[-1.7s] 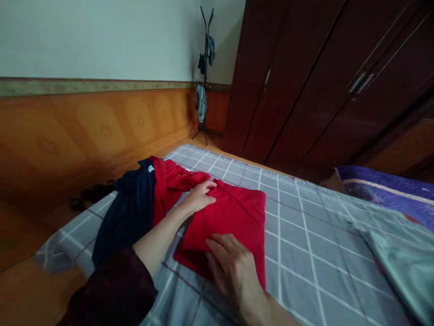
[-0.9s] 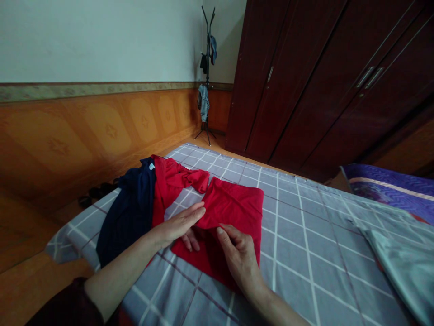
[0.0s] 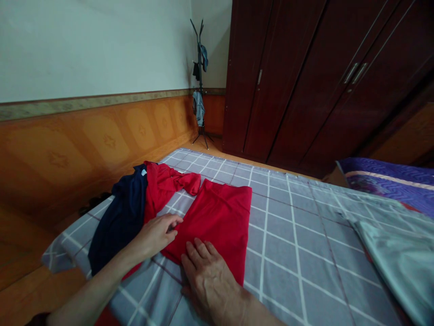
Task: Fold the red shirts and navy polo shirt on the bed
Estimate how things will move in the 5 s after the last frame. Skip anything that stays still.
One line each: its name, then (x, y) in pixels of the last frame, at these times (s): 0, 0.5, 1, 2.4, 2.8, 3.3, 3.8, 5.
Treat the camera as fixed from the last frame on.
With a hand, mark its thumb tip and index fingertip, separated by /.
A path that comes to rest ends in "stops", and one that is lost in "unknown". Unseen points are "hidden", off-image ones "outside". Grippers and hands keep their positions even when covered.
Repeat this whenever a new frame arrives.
left hand: (174, 231)/(184, 222) (198, 195)/(200, 196) (222, 189)/(225, 189) (219, 179)/(221, 178) (232, 218)/(227, 197) (225, 212)/(220, 192) (225, 212)/(220, 193) (219, 212)/(225, 195)
right hand: (181, 286)/(182, 257) (175, 301)/(178, 255) (182, 283)/(177, 255) (182, 271)/(177, 255) (178, 275)/(184, 270) (244, 193)/(242, 194) (245, 194)/(245, 194) (218, 209)/(226, 192)

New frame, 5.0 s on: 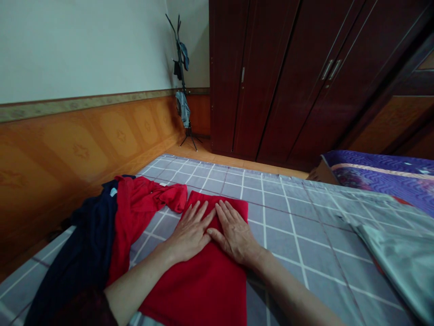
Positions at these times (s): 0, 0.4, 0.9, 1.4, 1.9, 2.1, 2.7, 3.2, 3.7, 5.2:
left hand: (209, 232)/(215, 209) (210, 217)/(211, 205) (210, 219)/(209, 201) (208, 215)/(220, 204) (210, 213)/(219, 204) (211, 215)/(218, 202) (211, 218)/(214, 203) (210, 220)/(207, 201) (208, 219)/(205, 202) (208, 263)/(207, 225)
right hand: (208, 231)/(215, 206) (217, 226)/(220, 207) (219, 228)/(221, 207) (220, 216)/(213, 211) (215, 215)/(213, 205) (215, 218)/(215, 201) (218, 220)/(218, 202) (222, 220)/(226, 202) (208, 231)/(211, 208) (214, 229)/(219, 208)

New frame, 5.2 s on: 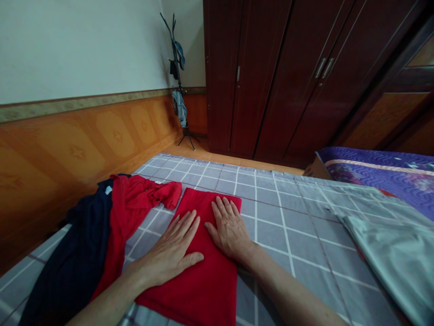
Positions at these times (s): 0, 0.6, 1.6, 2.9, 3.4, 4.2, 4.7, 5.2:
left hand: (200, 254)/(200, 220) (203, 252)/(204, 219) (185, 228)/(194, 214) (186, 228)/(195, 213) (190, 228)/(195, 212) (198, 244)/(203, 216) (185, 220)/(183, 206) (176, 226)/(168, 228)
right hand: (207, 223)/(212, 203) (201, 229)/(203, 207) (182, 259)/(191, 223) outside/(153, 276) outside/(145, 276) outside/(161, 318) (148, 319)/(161, 311) (150, 323)/(160, 308)

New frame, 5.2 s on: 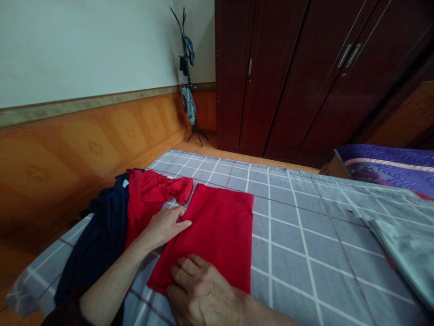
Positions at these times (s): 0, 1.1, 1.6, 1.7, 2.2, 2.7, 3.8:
folded red shirt: (212, 237) (204, 247) (204, 249) (205, 255) (211, 275) outside outside
left hand: (189, 221)/(181, 222) (196, 229)/(204, 218) (195, 237)/(206, 208) (196, 235)/(205, 207) (202, 265)/(203, 224) (222, 295)/(224, 270) outside
right hand: (167, 311)/(176, 297) (216, 232)/(216, 209) (224, 324)/(219, 298) unknown

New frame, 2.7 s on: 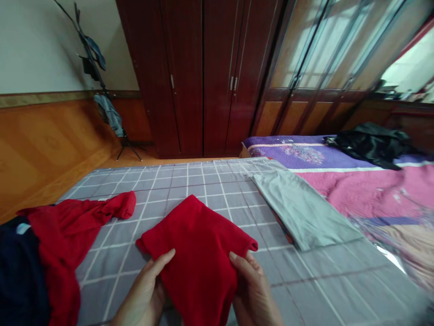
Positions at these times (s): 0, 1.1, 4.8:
folded red shirt: (199, 255) (315, 201) (290, 183)
navy polo shirt: (19, 276) hidden (140, 267)
left hand: (176, 252)/(178, 242) (277, 183)/(274, 178) (133, 221)/(136, 217)
right hand: (228, 253)/(225, 242) (336, 224)/(343, 230) (239, 181)/(237, 179)

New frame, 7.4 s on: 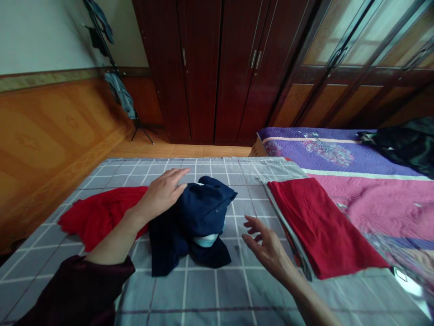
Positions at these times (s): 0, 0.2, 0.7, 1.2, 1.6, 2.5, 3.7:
navy polo shirt: (193, 222) (193, 222) (194, 222) (236, 207) (202, 232) (208, 226) (205, 233)
left hand: (185, 187)/(191, 174) (161, 205)/(165, 188) (165, 236)/(173, 218) unknown
right hand: (248, 234)/(246, 219) (246, 228)/(244, 210) (230, 207)/(226, 204) (299, 154)/(290, 151) (242, 231)/(243, 219) (255, 203)/(253, 209) (253, 212)/(250, 203)

